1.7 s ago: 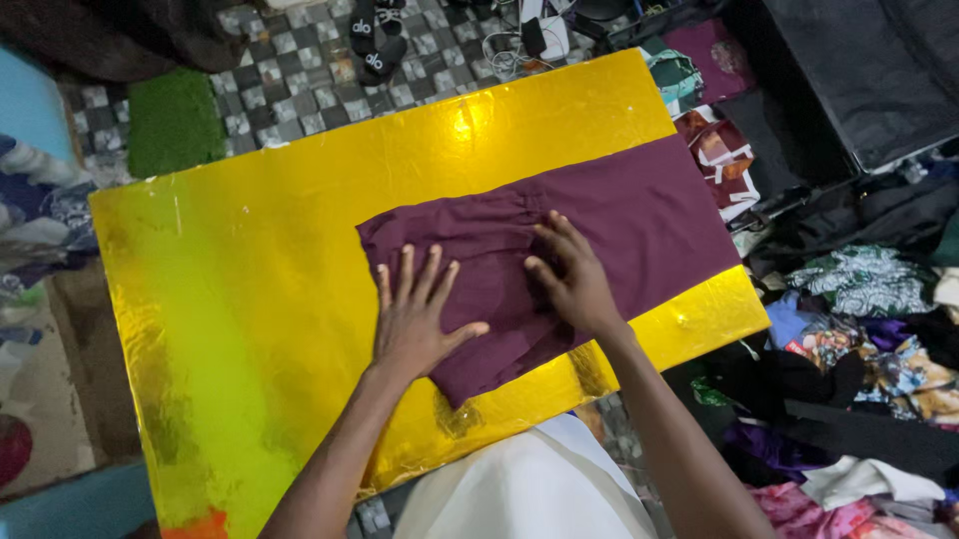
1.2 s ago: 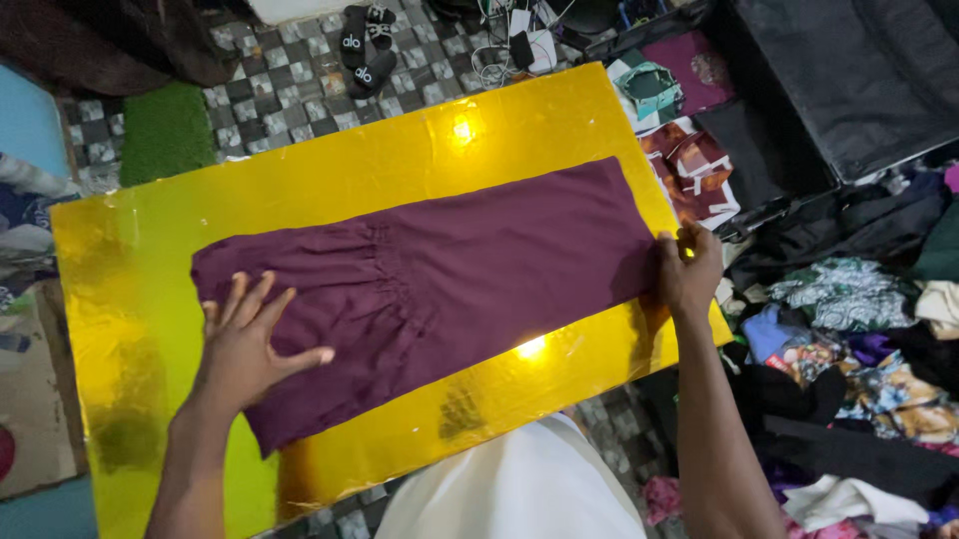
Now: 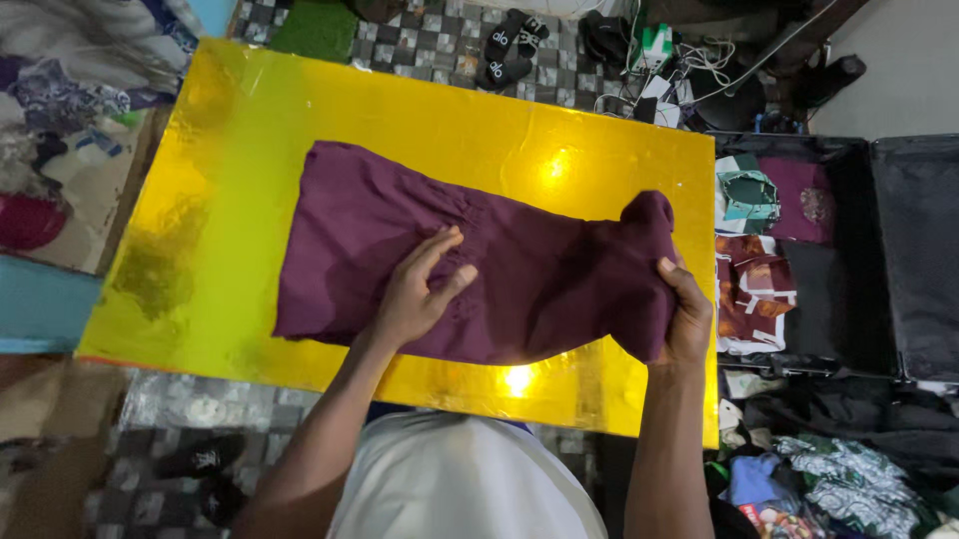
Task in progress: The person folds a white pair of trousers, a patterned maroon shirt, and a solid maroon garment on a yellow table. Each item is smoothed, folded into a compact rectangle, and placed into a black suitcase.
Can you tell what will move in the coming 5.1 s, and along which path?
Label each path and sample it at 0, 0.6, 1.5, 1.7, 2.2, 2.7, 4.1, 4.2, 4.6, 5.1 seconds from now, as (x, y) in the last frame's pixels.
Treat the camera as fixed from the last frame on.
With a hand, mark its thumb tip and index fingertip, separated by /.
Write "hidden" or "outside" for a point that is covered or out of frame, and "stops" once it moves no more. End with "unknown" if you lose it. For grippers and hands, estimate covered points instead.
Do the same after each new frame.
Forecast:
solid maroon garment: (479, 269) (369, 245) (364, 240) (353, 233) (373, 225) (388, 230) (404, 232) (399, 230) (344, 210) (348, 216)
left hand: (472, 273)/(460, 236) (272, 178)/(344, 197) (269, 242)/(286, 195) (270, 239)/(268, 188) (309, 222)/(283, 186) (370, 170)/(373, 142) (386, 243)/(407, 194) (357, 202)/(400, 189) (327, 166)/(356, 165) (415, 163)/(416, 140)
right hand: (666, 266)/(651, 233) (323, 238)/(346, 192) (477, 196)/(496, 182) (439, 218)/(467, 194) (451, 174)/(475, 161) (392, 252)/(401, 215) (476, 249)/(494, 234) (457, 242)/(481, 220) (324, 251)/(354, 213) (340, 304)/(344, 253)

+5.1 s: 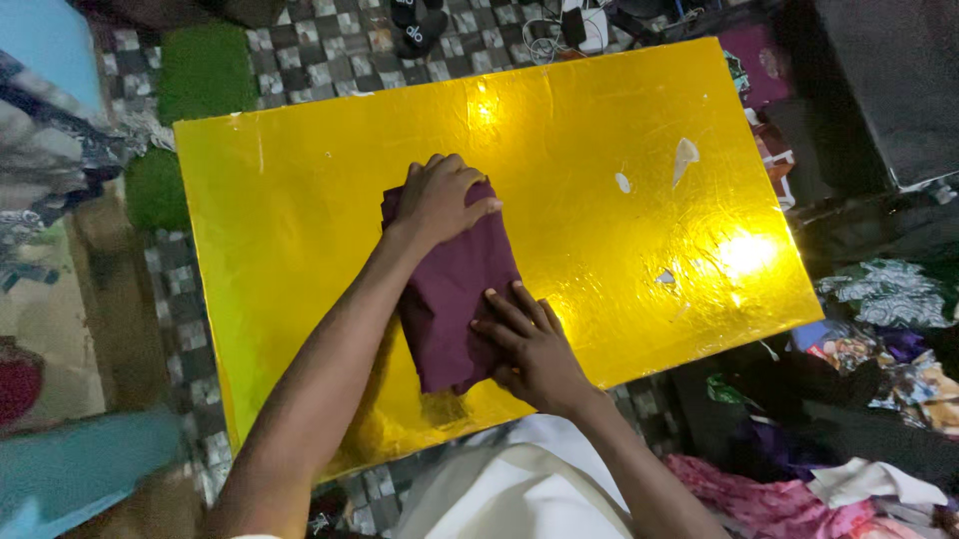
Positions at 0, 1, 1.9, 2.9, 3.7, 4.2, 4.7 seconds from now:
solid maroon garment: (456, 287) (551, 305) (714, 318) outside (813, 158) (755, 124) (753, 121)
left hand: (494, 205)/(478, 179) (524, 195)/(498, 199) (722, 299)/(689, 267) (948, 138)/outside (792, 119)/(789, 89) (743, 131)/(771, 77) (741, 117)/(772, 66)
right hand: (497, 376)/(476, 326) (635, 317)/(631, 300) (817, 331)/(821, 316) outside (889, 181)/(874, 171) (769, 162)/(797, 124) (781, 157)/(796, 131)

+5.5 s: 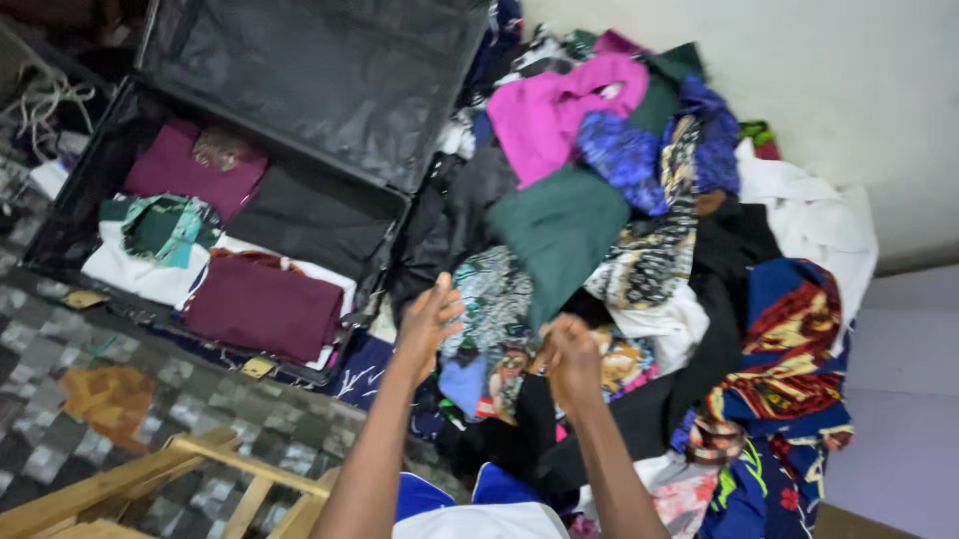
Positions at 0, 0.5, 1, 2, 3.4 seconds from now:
dark green trousers: (559, 232) (573, 348) (544, 415) outside outside
left hand: (442, 285)/(448, 282) (569, 485)/(566, 428) outside outside outside
right hand: (555, 330)/(548, 335) (661, 398)/(623, 375) (693, 380)/(650, 363) outside outside

